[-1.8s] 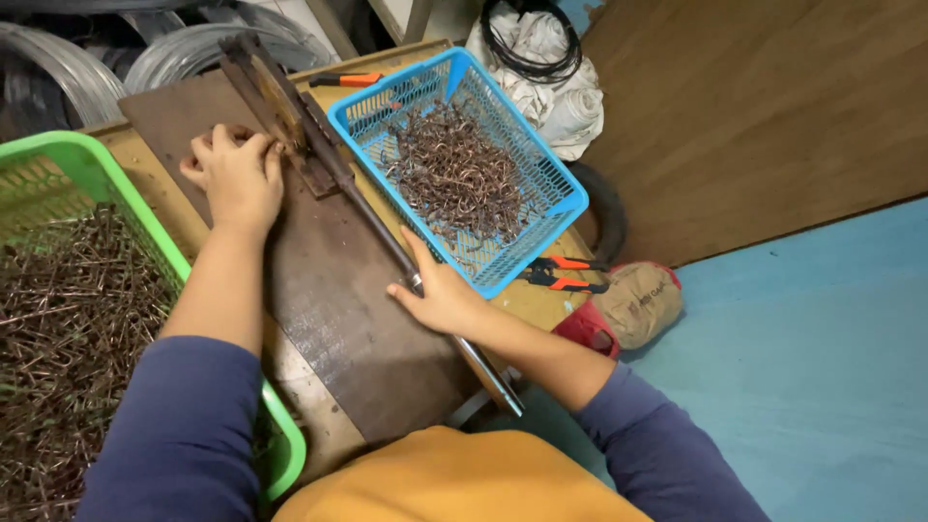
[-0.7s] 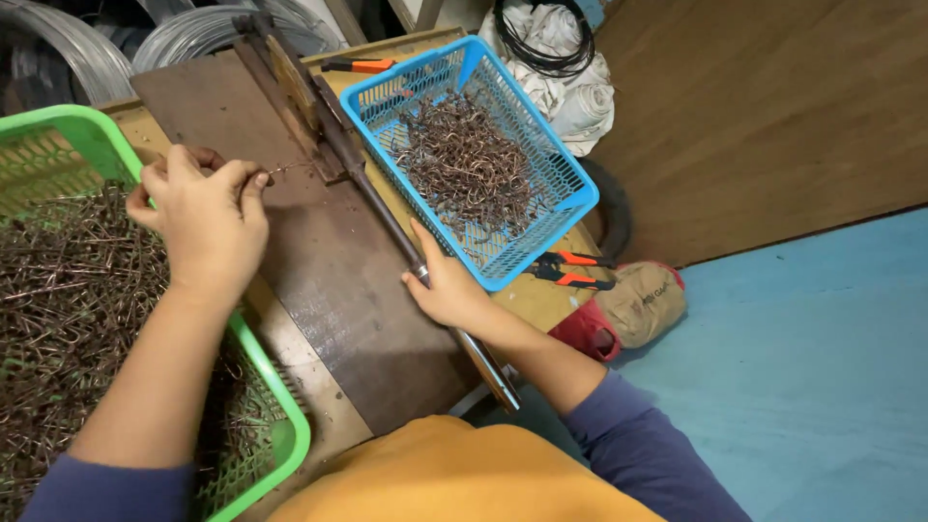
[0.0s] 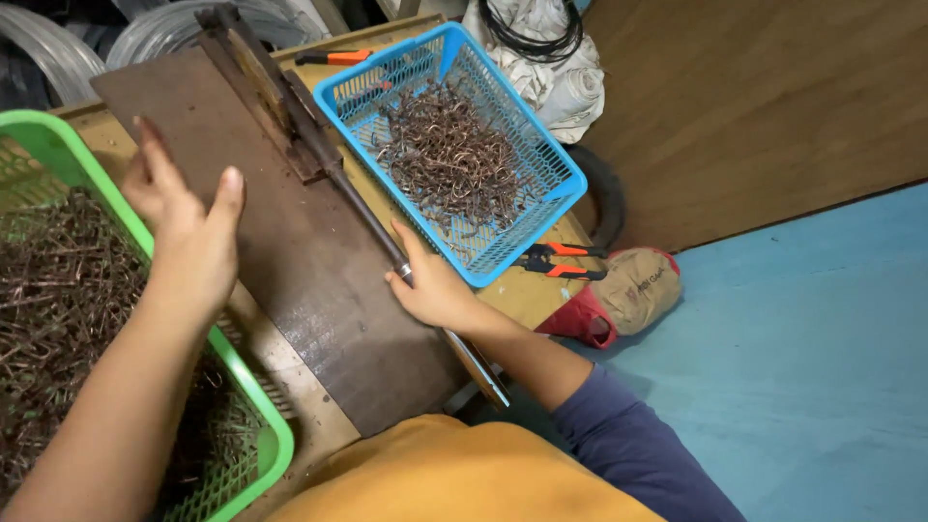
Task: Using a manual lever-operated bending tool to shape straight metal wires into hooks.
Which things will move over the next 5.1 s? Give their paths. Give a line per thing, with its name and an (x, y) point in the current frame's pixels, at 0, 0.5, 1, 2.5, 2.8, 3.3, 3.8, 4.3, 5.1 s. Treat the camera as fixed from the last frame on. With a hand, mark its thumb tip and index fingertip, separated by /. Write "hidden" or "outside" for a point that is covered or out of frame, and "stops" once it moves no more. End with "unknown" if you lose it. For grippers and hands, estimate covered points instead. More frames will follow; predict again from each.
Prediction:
metal lever of the bending tool: (380, 236) (388, 228) (392, 220) (390, 225) (393, 219) (400, 222) (388, 235) (384, 220) (385, 186)
copper-colored wire piece: hidden hidden hidden outside (28, 341) (48, 327) (75, 294) (247, 175) (266, 123)
left hand: (233, 167)/(138, 123) (237, 345)/(122, 308) (63, 354)/(34, 332) outside (83, 340)/(58, 316) (71, 329)/(73, 305) (90, 324)/(73, 295) (239, 197)/(237, 182) (254, 133)/(257, 124)
right hand: (389, 274)/(394, 220) (389, 273)/(400, 213) (396, 268)/(401, 211) (394, 270)/(401, 217) (398, 267)/(405, 214) (404, 269)/(409, 217) (398, 281)/(394, 218) (404, 279)/(387, 208) (404, 247)/(384, 168)

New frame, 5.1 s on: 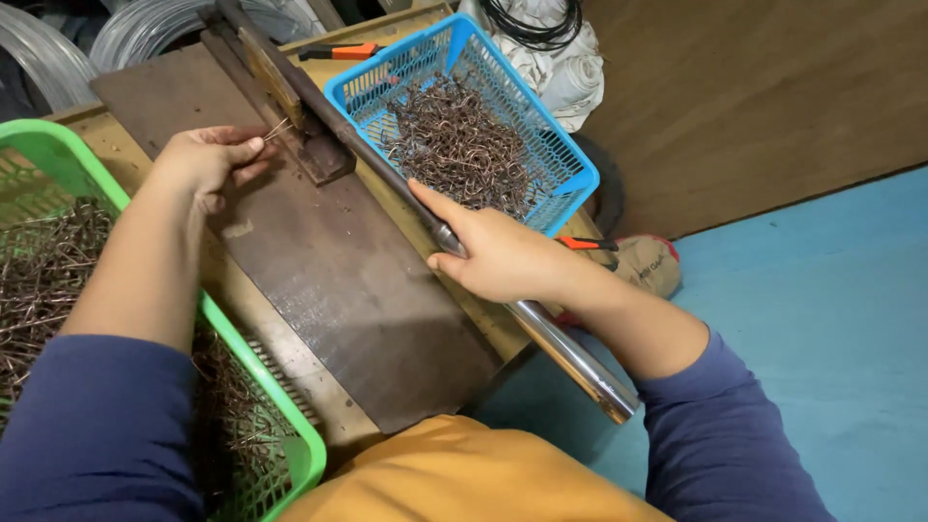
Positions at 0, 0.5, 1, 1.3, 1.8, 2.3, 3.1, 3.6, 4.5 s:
metal lever of the bending tool: (412, 199) (411, 223) (407, 231) (401, 233) (400, 231) (403, 232) (406, 219) stops
copper-colored wire piece: (276, 130) (293, 131) (298, 131) (302, 128) (302, 124) (302, 125) (320, 114) (320, 114) hidden
left hand: (263, 141)/(265, 131) (287, 132)/(278, 127) (289, 130)/(282, 129) (292, 131)/(282, 130) (289, 131)/(279, 129) (290, 126)/(279, 124) (495, 202)/(483, 133) (488, 194)/(478, 138) (486, 194)/(480, 144)
right hand: (433, 261)/(409, 179) (427, 286)/(411, 213) (421, 290)/(407, 217) (416, 290)/(404, 221) (418, 285)/(407, 218) (419, 290)/(409, 219) (425, 277)/(432, 249) (425, 284)/(432, 248) (424, 267)/(433, 255)

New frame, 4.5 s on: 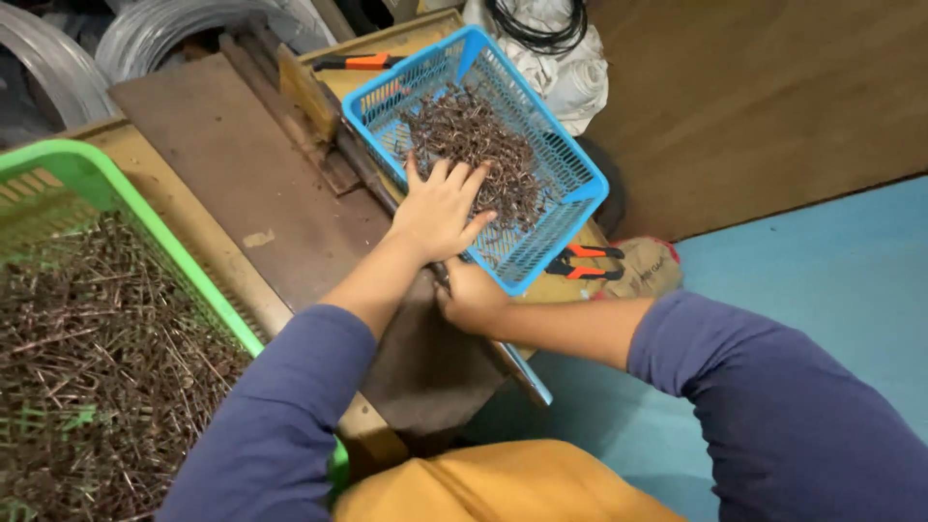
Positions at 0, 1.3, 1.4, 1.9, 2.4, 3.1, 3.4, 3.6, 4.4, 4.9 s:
metal lever of the bending tool: (410, 232) (415, 253) (415, 256) (415, 257) (416, 250) (416, 257) (416, 256) (417, 258) (427, 246) (418, 257)
copper-colored wire piece: hidden hidden hidden (305, 162) (309, 161) (308, 156) (312, 154) (311, 158) (337, 199) (325, 241)
left hand: (494, 213)/(488, 162) (422, 186)/(395, 155) (349, 160)/(293, 132) (299, 165)/(290, 160) (295, 163)/(292, 159) (298, 159)/(290, 156) (301, 159)/(294, 156) (299, 158)/(293, 156) (318, 201)/(315, 190) (296, 256)/(294, 254)
right hand: (432, 281)/(440, 269) (427, 295)/(433, 238) (426, 297)/(424, 232) (427, 309)/(424, 244) (434, 304)/(422, 241) (430, 309)/(417, 245) (429, 306)/(419, 248) (429, 306)/(422, 245) (441, 300)/(429, 232) (428, 298)/(419, 242)

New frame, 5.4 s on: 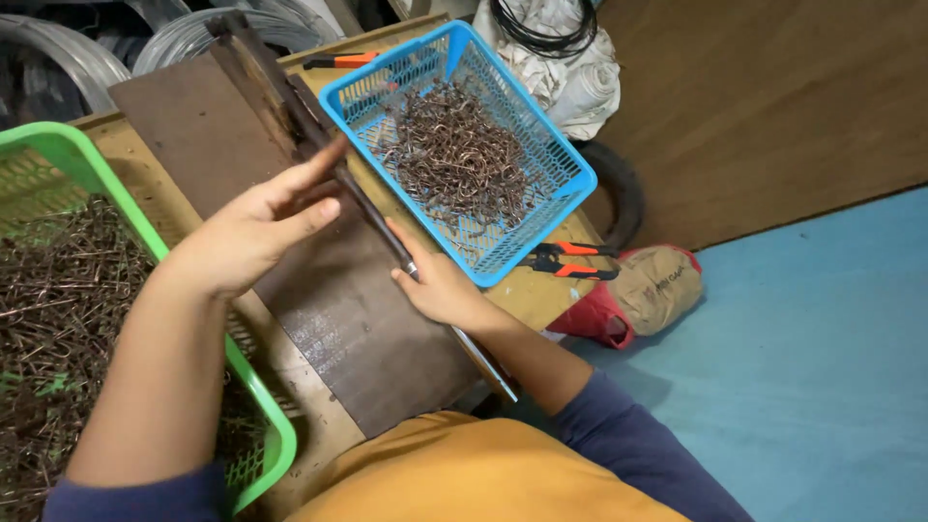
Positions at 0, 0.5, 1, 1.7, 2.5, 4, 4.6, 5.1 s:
metal lever of the bending tool: (386, 232) (384, 230) (410, 237) (404, 217) (401, 220) (396, 233) (386, 237) (388, 212)
copper-colored wire piece: hidden hidden hidden hidden hidden (51, 314) (188, 187) (264, 136)
left hand: (334, 213)/(345, 143) (250, 333)/(156, 257) (56, 381)/(11, 325) (137, 358)/(123, 331) (64, 351)/(92, 347) (61, 322)/(38, 313) (166, 213)/(154, 194) (248, 143)/(239, 141)
right hand: (395, 273)/(388, 218) (397, 272)/(388, 219) (408, 277)/(415, 224) (416, 260)/(415, 218) (411, 266)/(412, 226) (401, 275)/(406, 232) (405, 288)/(389, 218) (407, 265)/(387, 197)

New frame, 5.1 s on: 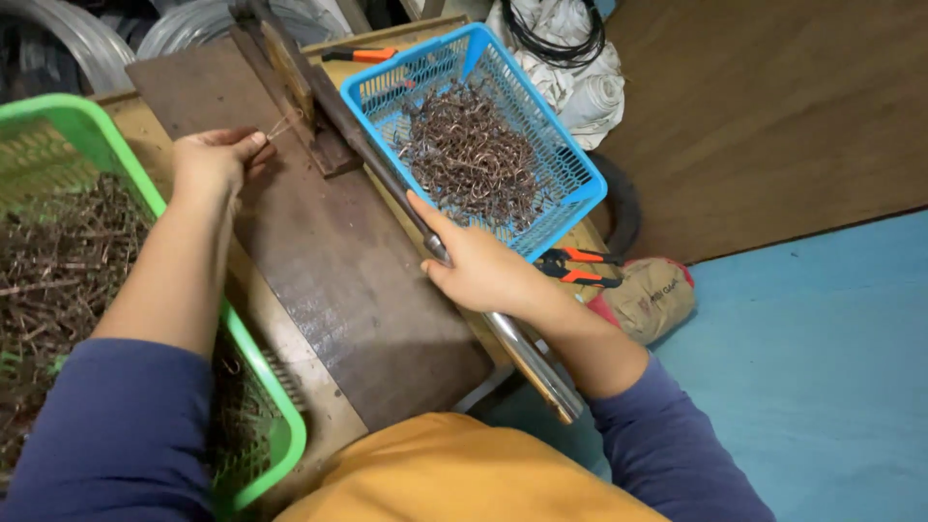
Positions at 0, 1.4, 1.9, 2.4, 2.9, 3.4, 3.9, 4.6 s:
copper-colored wire piece: (280, 126) (312, 115) (315, 116) (316, 116) (319, 109) (319, 109) hidden hidden
left hand: (264, 132)/(254, 130) (296, 110)/(290, 124) (299, 123)/(299, 126) (301, 123)/(299, 126) (485, 214)/(480, 151) (471, 197)/(463, 154) (461, 203)/(464, 160) (462, 202)/(468, 150)
right hand: (427, 263)/(409, 194) (413, 275)/(408, 207) (417, 270)/(406, 205) (417, 273)/(406, 209) (419, 275)/(431, 255) (412, 284)/(426, 235) (424, 264)/(430, 248) (425, 268)/(434, 247)

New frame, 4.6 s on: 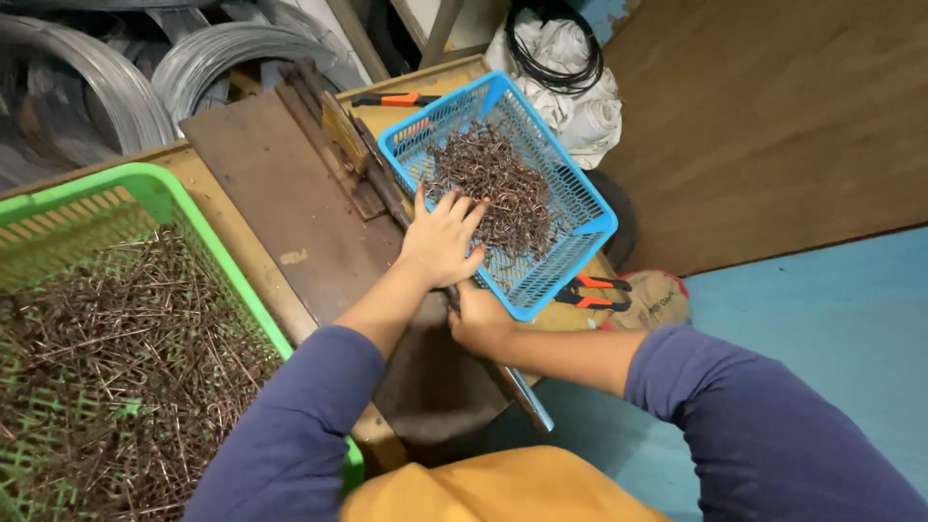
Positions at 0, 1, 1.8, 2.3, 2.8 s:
metal lever of the bending tool: (425, 254) (428, 267) (429, 272) (449, 257) (431, 282)
copper-colored wire piece: hidden hidden (340, 175) (356, 204) (345, 204)
left hand: (481, 249)/(487, 200) (473, 252)/(479, 208) (333, 182)/(327, 176) (345, 209)/(341, 203) (327, 232)/(328, 228)
right hand: (447, 309)/(454, 288) (438, 313)/(450, 282) (440, 320)/(434, 266) (460, 315)/(449, 235) (437, 324)/(442, 270)

